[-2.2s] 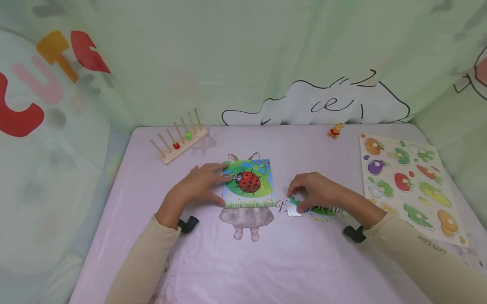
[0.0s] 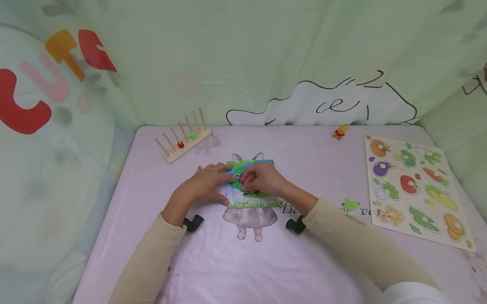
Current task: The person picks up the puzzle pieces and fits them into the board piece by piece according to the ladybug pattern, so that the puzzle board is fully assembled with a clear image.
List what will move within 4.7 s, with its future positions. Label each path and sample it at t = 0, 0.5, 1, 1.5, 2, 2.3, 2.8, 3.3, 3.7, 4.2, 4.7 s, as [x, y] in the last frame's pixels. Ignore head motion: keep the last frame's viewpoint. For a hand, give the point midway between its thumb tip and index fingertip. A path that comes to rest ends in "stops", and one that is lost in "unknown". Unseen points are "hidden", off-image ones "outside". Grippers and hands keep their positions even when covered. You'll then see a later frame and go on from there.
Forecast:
right hand: [253, 186] [252, 187] [254, 180] [254, 183] [254, 182] [254, 182] [254, 182] [255, 183] [271, 183] [303, 184] [327, 201]

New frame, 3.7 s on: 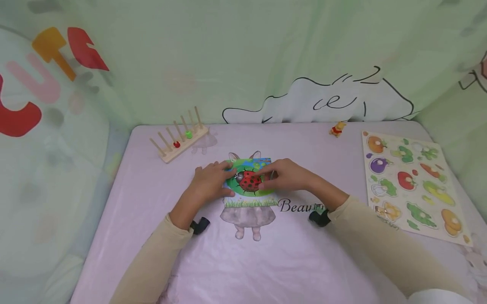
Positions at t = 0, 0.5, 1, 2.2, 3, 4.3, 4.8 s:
puzzle piece with ladybug legs: hidden [324, 213] [324, 213] [321, 208] [323, 205] [294, 190] [280, 186]
right hand: [268, 182] [300, 183] [325, 198] [334, 204] [335, 204] [308, 186] [295, 181]

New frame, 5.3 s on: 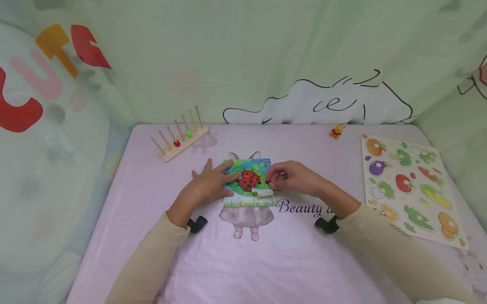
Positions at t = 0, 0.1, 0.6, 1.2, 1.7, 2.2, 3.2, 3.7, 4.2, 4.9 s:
puzzle piece with ladybug legs: [263, 189] [261, 190] [254, 192] [251, 194] stops
right hand: [280, 184] [278, 185] [270, 189] [267, 191] [266, 193] [265, 184] stops

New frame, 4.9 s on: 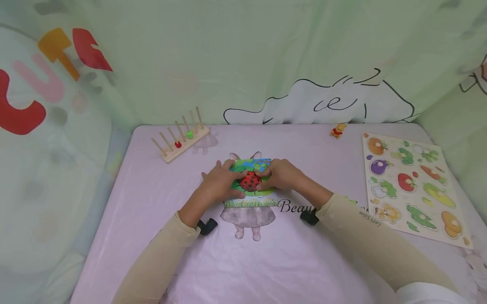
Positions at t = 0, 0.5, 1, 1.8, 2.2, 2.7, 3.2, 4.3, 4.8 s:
right hand: [268, 181] [268, 179] [266, 178] [266, 182] [266, 183] [269, 183] [270, 182] [310, 181] [344, 196]

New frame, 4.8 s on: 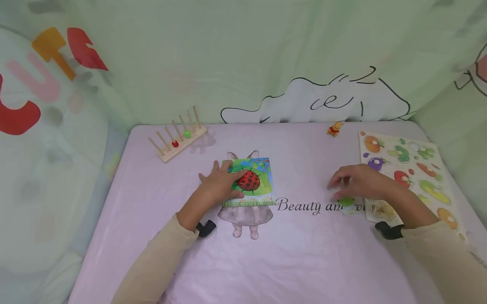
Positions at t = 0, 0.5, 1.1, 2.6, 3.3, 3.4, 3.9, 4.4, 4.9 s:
light green corner puzzle piece: [347, 205] [346, 204] [347, 204] [301, 191] [272, 188] [269, 188] [264, 190] stops
right hand: [341, 194] [352, 201] [353, 201] [310, 183] [285, 182] [283, 182] [276, 183] stops

